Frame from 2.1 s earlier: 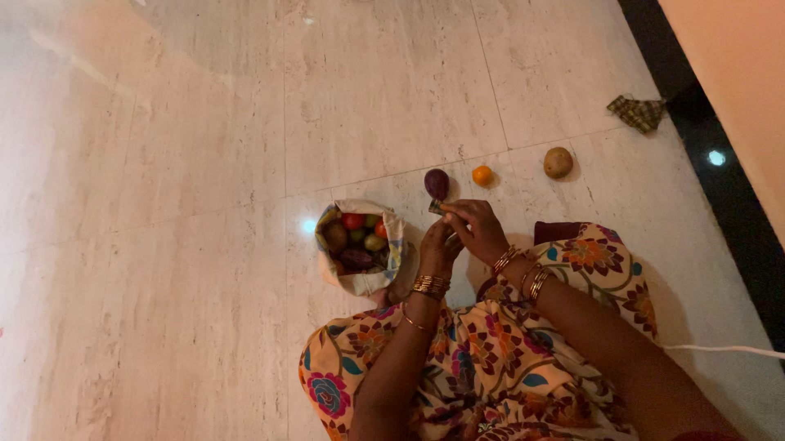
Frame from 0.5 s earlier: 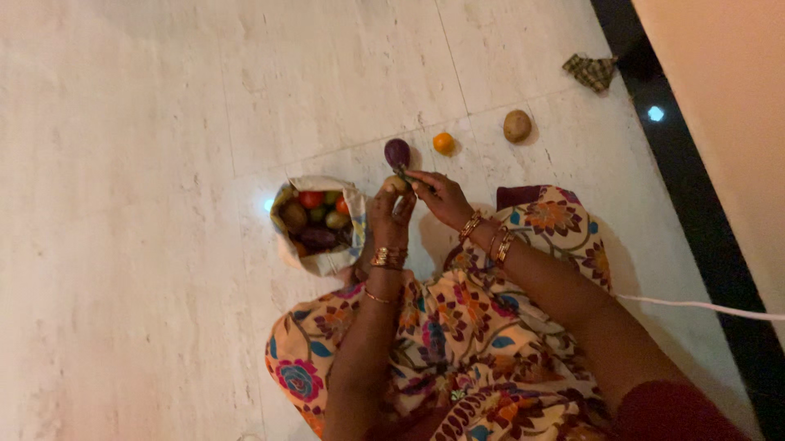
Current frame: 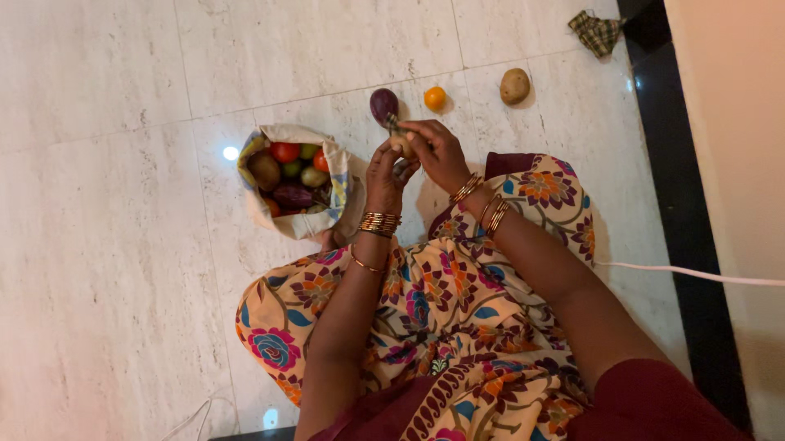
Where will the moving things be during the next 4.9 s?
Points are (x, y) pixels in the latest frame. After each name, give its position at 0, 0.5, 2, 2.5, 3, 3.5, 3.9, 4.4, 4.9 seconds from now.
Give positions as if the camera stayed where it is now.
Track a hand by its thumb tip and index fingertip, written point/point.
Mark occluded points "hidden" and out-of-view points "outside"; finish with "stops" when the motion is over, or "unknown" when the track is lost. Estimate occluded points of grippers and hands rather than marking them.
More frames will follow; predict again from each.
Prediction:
small brown potato: (401, 143) (380, 137) (414, 142) (382, 152) (411, 145) (414, 149) (416, 153) (402, 153) (411, 154)
green checkered cloth: (395, 125) (396, 136) (411, 125) (403, 140) (411, 129) (403, 144) (407, 134) (410, 147) (408, 138)
left hand: (394, 148)/(398, 140) (376, 143)/(381, 136) (420, 155)/(401, 139) (403, 154)/(376, 128) (425, 159)/(396, 126) (405, 152)/(387, 133) (430, 161)/(405, 144) (416, 158)/(395, 142) (423, 161)/(406, 147)
right hand: (412, 135)/(403, 125) (407, 154)/(399, 136) (423, 122)/(414, 122) (405, 164)/(398, 146) (424, 127)/(414, 130) (406, 171)/(399, 154) (419, 141)/(413, 131) (417, 164)/(412, 148) (423, 146)/(415, 138)

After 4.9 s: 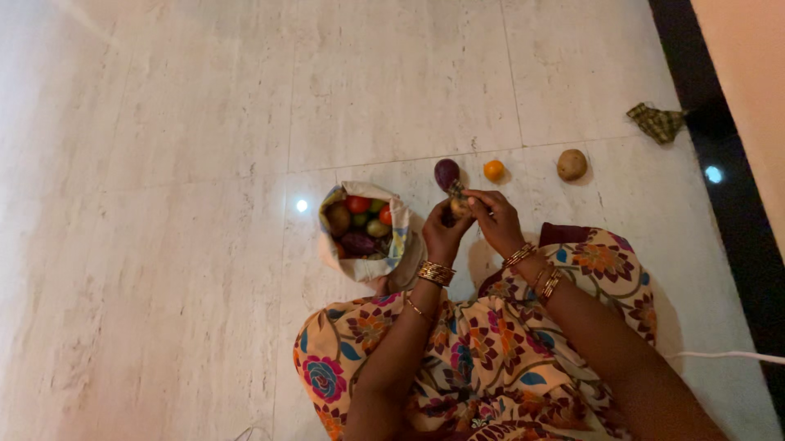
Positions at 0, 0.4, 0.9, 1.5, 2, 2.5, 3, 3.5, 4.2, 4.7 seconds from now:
small brown potato: (460, 207) (450, 206) (462, 204) hidden hidden (457, 195) (450, 186) (457, 192) (464, 195) (453, 193)
green checkered cloth: (459, 192) (459, 200) (462, 190) (459, 197) (457, 194) (468, 187) (453, 168) (467, 179) (469, 186) (469, 189)
left hand: (471, 214)/(456, 200) (447, 202)/(453, 202) (454, 203)/(464, 201) (438, 200)/(455, 198) (436, 198)/(456, 201) (442, 194)/(460, 194) (435, 187)/(450, 186) (446, 193)/(447, 186) (451, 196)/(457, 190) (445, 196)/(448, 185)
right hand: (472, 200)/(465, 193) (468, 216)/(462, 200) (475, 196)/(470, 185) (461, 216)/(454, 199) (459, 214)/(453, 195) (473, 200)/(471, 182) (467, 188)/(461, 171) (475, 197)/(470, 179) (477, 193)/(472, 186) (468, 209)/(465, 190)

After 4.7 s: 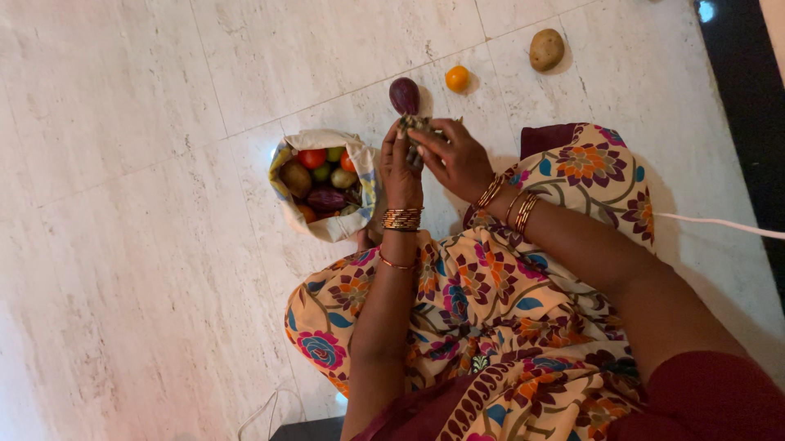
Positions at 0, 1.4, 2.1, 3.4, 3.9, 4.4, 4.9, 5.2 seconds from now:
small brown potato: (406, 131) (418, 139) (421, 136) (403, 136) (422, 131) (407, 134) (411, 134) (421, 133)
left hand: (397, 138)/(399, 122) (396, 136)/(415, 135) (420, 135)/(421, 129) (396, 133)/(412, 131) (423, 138)/(422, 129) (405, 136)/(410, 130) (408, 137)/(416, 131) (419, 138)/(425, 134)
right hand: (421, 150)/(412, 129) (427, 141)/(421, 125) (430, 131)/(426, 116) (419, 153)/(411, 132) (434, 125)/(429, 113) (423, 151)/(418, 129) (425, 148)/(419, 128) (432, 137)/(425, 119)

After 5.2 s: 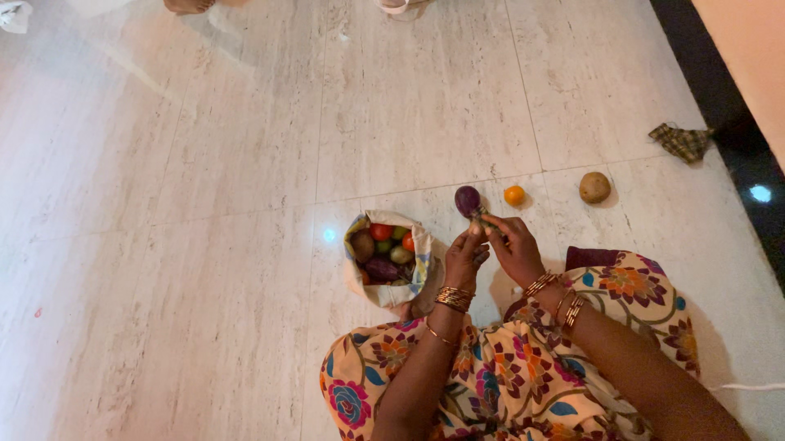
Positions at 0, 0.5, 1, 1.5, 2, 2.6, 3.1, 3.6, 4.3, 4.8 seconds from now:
small brown potato: (477, 228) (461, 226) (480, 226) (471, 228) (471, 231) (462, 227) (481, 230) (462, 226) (475, 223) (460, 223)
left hand: (475, 231)/(480, 231) (456, 226)/(469, 227) (475, 231)/(483, 229) (467, 231)/(474, 227) (466, 232)/(481, 233) (455, 231)/(464, 232) (473, 233)/(480, 229) (461, 233)/(458, 224) (470, 228)/(469, 219) (458, 228)/(460, 220)
right hand: (489, 230)/(485, 215) (475, 245)/(471, 226) (490, 225)/(486, 212) (484, 232)/(480, 216) (481, 235)/(477, 218) (479, 238)/(475, 222) (489, 225)/(484, 213) (479, 236)/(473, 219) (489, 217)/(482, 212) (479, 237)/(475, 220)

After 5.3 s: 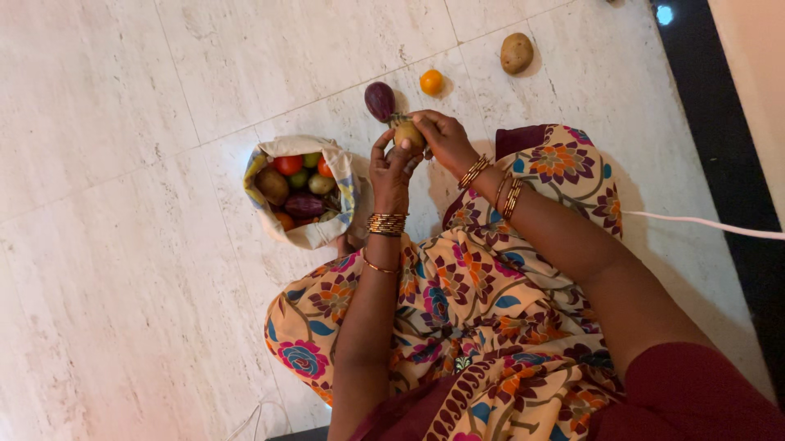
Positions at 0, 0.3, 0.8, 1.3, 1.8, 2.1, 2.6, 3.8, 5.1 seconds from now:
small brown potato: (408, 137) (379, 139) (402, 141) (403, 140) (404, 139) (394, 144) hidden (404, 142) hidden
green checkered cloth: (402, 120) (393, 133) (402, 121) (391, 133) (408, 122) (391, 128) (395, 131) (402, 126) (387, 150)
left hand: (403, 144)/(395, 132) (375, 142)/(379, 135) (391, 142)/(400, 135) (372, 145)/(378, 133) (389, 146)/(396, 136) (385, 145)/(394, 139) (383, 148)/(396, 140) (387, 147)/(396, 135) (362, 156)/(383, 144)
right hand: (416, 119)/(408, 119) (402, 155)/(390, 135) (412, 127)/(403, 117) (401, 157)/(387, 137) (417, 128)/(407, 120) (408, 144)/(398, 127) (405, 152)/(394, 132) (414, 130)/(407, 123) (395, 171)/(386, 152)

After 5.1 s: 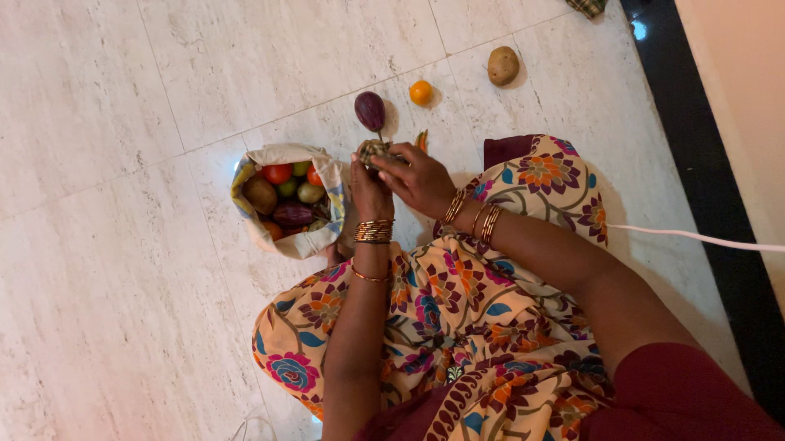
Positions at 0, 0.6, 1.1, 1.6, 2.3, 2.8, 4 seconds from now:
green checkered cloth: (375, 153) (384, 138) (380, 151) (385, 138) (382, 135) (377, 155) (381, 147)
left hand: (350, 159)/(370, 147) (361, 153)/(383, 155) (353, 155)/(376, 153) (363, 154)/(378, 155) (364, 152)/(384, 160) (350, 156)/(365, 153) (363, 157)/(379, 152)
right hand: (384, 174)/(375, 156) (396, 149)/(388, 137) (386, 170)/(378, 154) (396, 148)/(391, 138) (394, 145)/(387, 135) (384, 177)/(374, 156) (385, 169)/(375, 148)

